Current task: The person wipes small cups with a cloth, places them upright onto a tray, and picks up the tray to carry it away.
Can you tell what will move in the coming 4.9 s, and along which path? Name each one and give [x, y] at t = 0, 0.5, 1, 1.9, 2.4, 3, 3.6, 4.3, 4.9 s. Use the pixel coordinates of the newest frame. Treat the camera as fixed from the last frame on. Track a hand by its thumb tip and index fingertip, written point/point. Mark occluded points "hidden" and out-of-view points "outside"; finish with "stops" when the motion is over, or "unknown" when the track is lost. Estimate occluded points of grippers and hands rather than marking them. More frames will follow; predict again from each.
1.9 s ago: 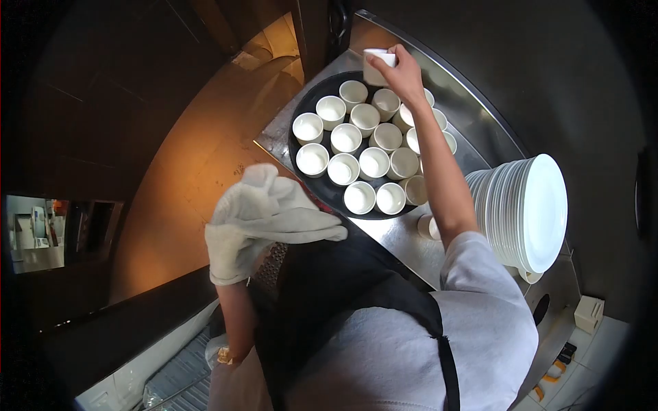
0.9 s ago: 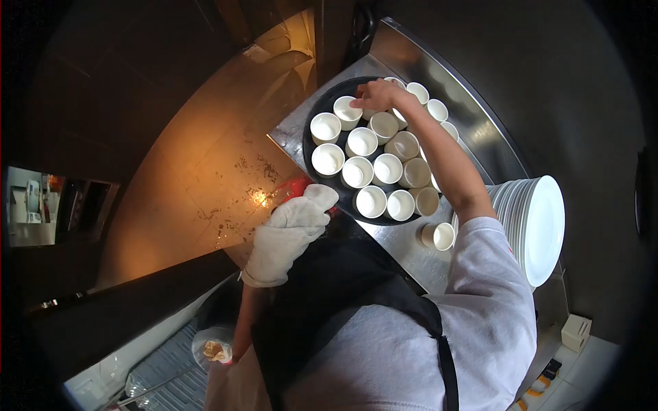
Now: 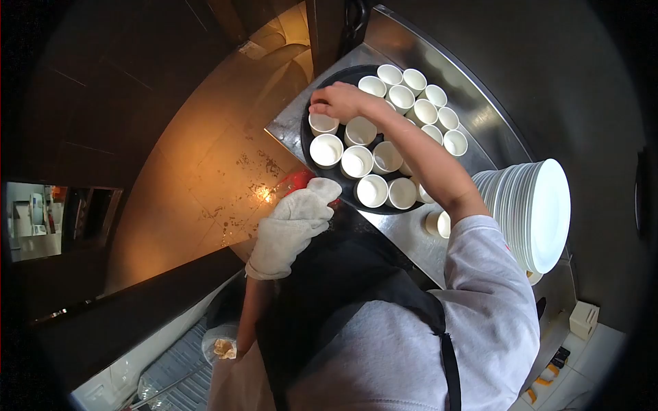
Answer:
beige cloth: [289, 228] [289, 221] [265, 189] [264, 234] [209, 190] [212, 205] [242, 221] [555, 281] [538, 210]
small white cup: [438, 224] [442, 225] [444, 225] [277, 239] [327, 67] [338, 82] [338, 87] stops
left hand: [321, 220]/[325, 197] [329, 215]/[333, 207] [300, 224]/[304, 212] [270, 256]/[277, 246] [202, 183]/[202, 174] [218, 176]/[222, 170] [244, 235]/[254, 209] [280, 259]/[298, 235] [342, 191]/[346, 192]
right hand: [312, 110]/[316, 105] [387, 92]/[390, 79] [438, 234]/[461, 233] [273, 253]/[269, 215] [323, 89]/[338, 62] [348, 95]/[348, 83] [254, 245]/[245, 195] unknown

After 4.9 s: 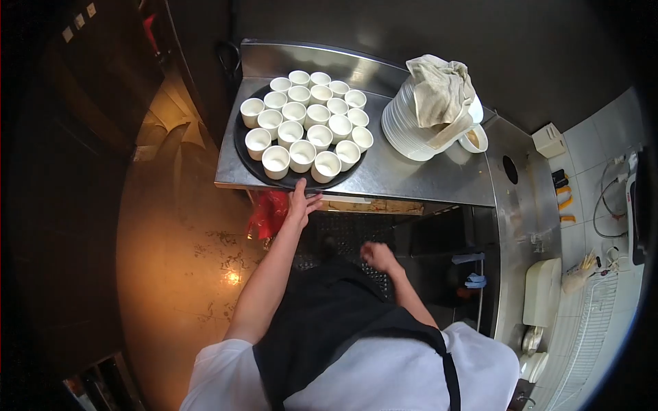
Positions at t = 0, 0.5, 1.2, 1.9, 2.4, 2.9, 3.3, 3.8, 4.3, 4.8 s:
left hand: [304, 180]/[305, 183] [301, 182]/[305, 181] [265, 180]/[258, 178] [263, 179]/[274, 178] [300, 185]/[301, 183] [296, 185]/[303, 186] [278, 314]/[280, 317] [312, 331]/[314, 330] [358, 255]/[359, 256] [373, 251]/[373, 252]
right hand: [364, 251]/[363, 249] [367, 227]/[368, 226] [362, 114]/[366, 97] [366, 113]/[363, 111] [368, 120]/[363, 114] [384, 155]/[382, 149] [378, 165]/[376, 161] [371, 153]/[369, 153] stops

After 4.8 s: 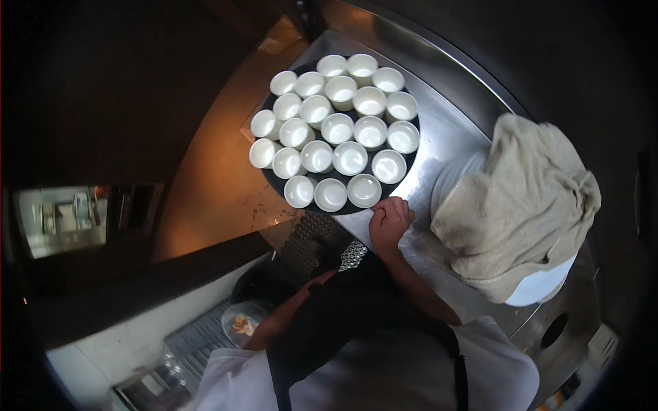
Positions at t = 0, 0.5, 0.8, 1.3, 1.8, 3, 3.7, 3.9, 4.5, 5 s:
left hand: [342, 279]/[346, 278] [337, 284]/[340, 281] [323, 288]/[326, 284] [294, 317]/[296, 312] [298, 337]/[303, 337] [234, 282]/[237, 277] [304, 369]/[308, 370] [289, 366]/[293, 367] [226, 312]/[229, 312] [265, 309]/[266, 313]
right hand: [382, 208]/[379, 210] [380, 217]/[376, 216] [334, 243]/[333, 243] [265, 311]/[267, 309] [274, 284]/[278, 283] [319, 245]/[318, 248] [299, 216]/[303, 220] [290, 215]/[293, 217] [238, 294]/[243, 289] [386, 279]/[388, 283]

